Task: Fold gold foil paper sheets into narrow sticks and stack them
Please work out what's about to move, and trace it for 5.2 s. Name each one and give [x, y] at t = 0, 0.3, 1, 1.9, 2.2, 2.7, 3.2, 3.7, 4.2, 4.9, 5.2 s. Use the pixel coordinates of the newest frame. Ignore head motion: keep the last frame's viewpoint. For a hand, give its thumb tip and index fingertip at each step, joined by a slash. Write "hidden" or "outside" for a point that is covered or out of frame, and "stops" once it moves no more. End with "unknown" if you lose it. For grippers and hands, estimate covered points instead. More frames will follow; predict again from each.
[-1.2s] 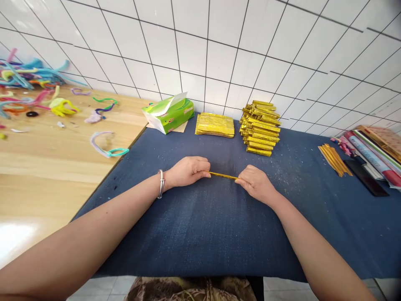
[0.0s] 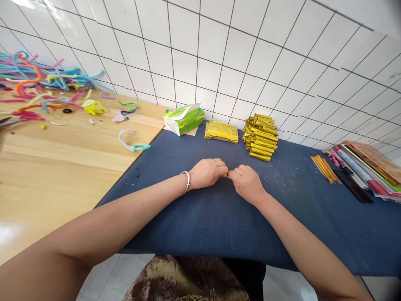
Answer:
folded gold foil paper: [227, 174] [225, 166] [227, 159] [236, 162] [233, 164] stops
left hand: [224, 173]/[223, 176] [216, 163]/[222, 165] [210, 159]/[220, 158] [230, 171]/[232, 171] [228, 168]/[229, 172] [227, 165]/[225, 164] [226, 166]/[227, 163] [226, 166]/[227, 164] [227, 165]/[226, 167] stops
right hand: [233, 175]/[232, 178] [236, 168]/[230, 166] [239, 163]/[234, 159] [237, 162]/[233, 162] [235, 164]/[230, 161] [237, 163]/[234, 161] [234, 164]/[232, 164] [234, 164]/[231, 164] [235, 164]/[235, 166] stops

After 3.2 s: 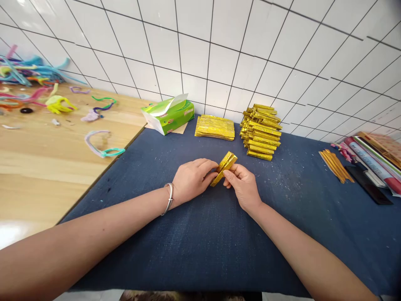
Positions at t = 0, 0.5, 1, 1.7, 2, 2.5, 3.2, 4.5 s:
left hand: [216, 173]/[218, 169] [216, 173]/[218, 171] [217, 172]/[216, 174] [216, 172]/[217, 175] [217, 173]/[217, 176] [217, 173]/[216, 176] [217, 176]/[217, 179] [216, 173]/[215, 176]
right hand: [226, 172]/[224, 170] [226, 172]/[223, 171] [227, 171]/[228, 173] [227, 172]/[227, 174] [227, 172]/[227, 173] [227, 172]/[226, 174] [225, 176]/[222, 171] [227, 174]/[235, 168]

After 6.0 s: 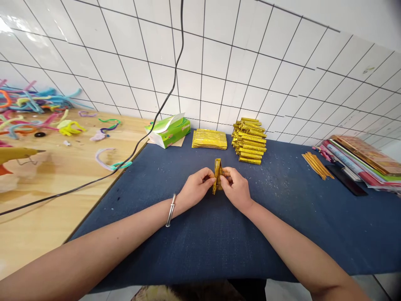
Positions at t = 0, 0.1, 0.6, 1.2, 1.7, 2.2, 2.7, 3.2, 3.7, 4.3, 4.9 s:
left hand: [215, 179]/[213, 182] [215, 179]/[213, 182] [214, 178]/[212, 181] [213, 178]/[212, 181] [215, 175]/[212, 177] [213, 172]/[215, 163] [214, 172]/[216, 165] [213, 170]/[214, 166] [214, 170]/[215, 169] stops
right hand: [224, 178]/[222, 170] [224, 178]/[221, 172] [223, 178]/[220, 173] [222, 179]/[220, 173] [222, 180]/[219, 175] [221, 181]/[218, 176] stops

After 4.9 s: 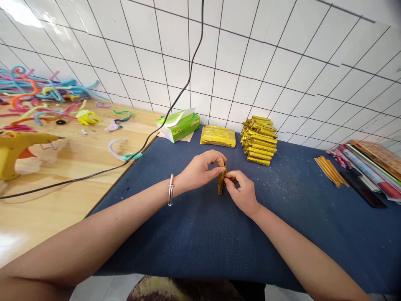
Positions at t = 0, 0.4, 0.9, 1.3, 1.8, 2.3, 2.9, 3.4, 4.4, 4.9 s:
folded gold foil paper: [222, 178] [221, 178] [220, 178] [220, 179] [219, 179] [222, 178] [222, 178] [222, 179] [224, 162] [223, 166]
left hand: [222, 169]/[223, 170] [221, 169]/[221, 169] [219, 168]/[219, 169] [217, 167]/[218, 168] [217, 167]/[217, 168] [223, 169]/[224, 168] [222, 168]/[222, 169] [220, 167]/[227, 165] [214, 162]/[213, 160] [218, 167]/[217, 166]
right hand: [229, 180]/[226, 178] [228, 181]/[224, 179] [228, 181]/[224, 179] [227, 182]/[222, 179] [227, 182]/[222, 180] [229, 181]/[225, 180] [228, 181]/[223, 181] [228, 181]/[224, 180] [238, 168]/[238, 168] [236, 170]/[235, 169]

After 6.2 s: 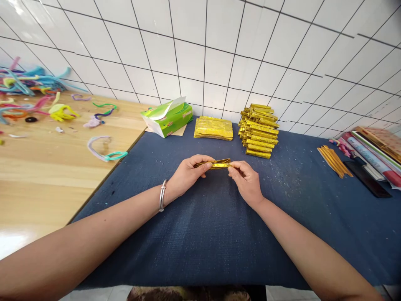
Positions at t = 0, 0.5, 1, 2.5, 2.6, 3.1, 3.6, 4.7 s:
folded gold foil paper: [214, 164] [220, 167] [224, 174] [221, 168] [221, 169] [218, 168] stops
left hand: [213, 165]/[216, 162] [214, 169]/[220, 168] [218, 176]/[226, 172] [221, 172]/[220, 170] [221, 172]/[219, 171] [219, 168]/[217, 167] [217, 167]/[216, 167] [216, 171]/[218, 169]

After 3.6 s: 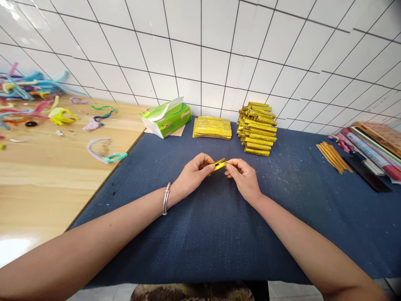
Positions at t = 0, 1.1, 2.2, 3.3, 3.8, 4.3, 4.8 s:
left hand: [215, 165]/[215, 166] [215, 170]/[217, 167] [216, 169]/[217, 167] [214, 170]/[217, 169] [215, 171]/[219, 171] [215, 173]/[217, 170] [218, 180]/[220, 172]
right hand: [229, 166]/[226, 164] [227, 167]/[225, 169] [228, 167]/[226, 167] [227, 169]/[226, 171] [228, 169]/[228, 172] [226, 170]/[226, 170] [228, 169]/[228, 169]

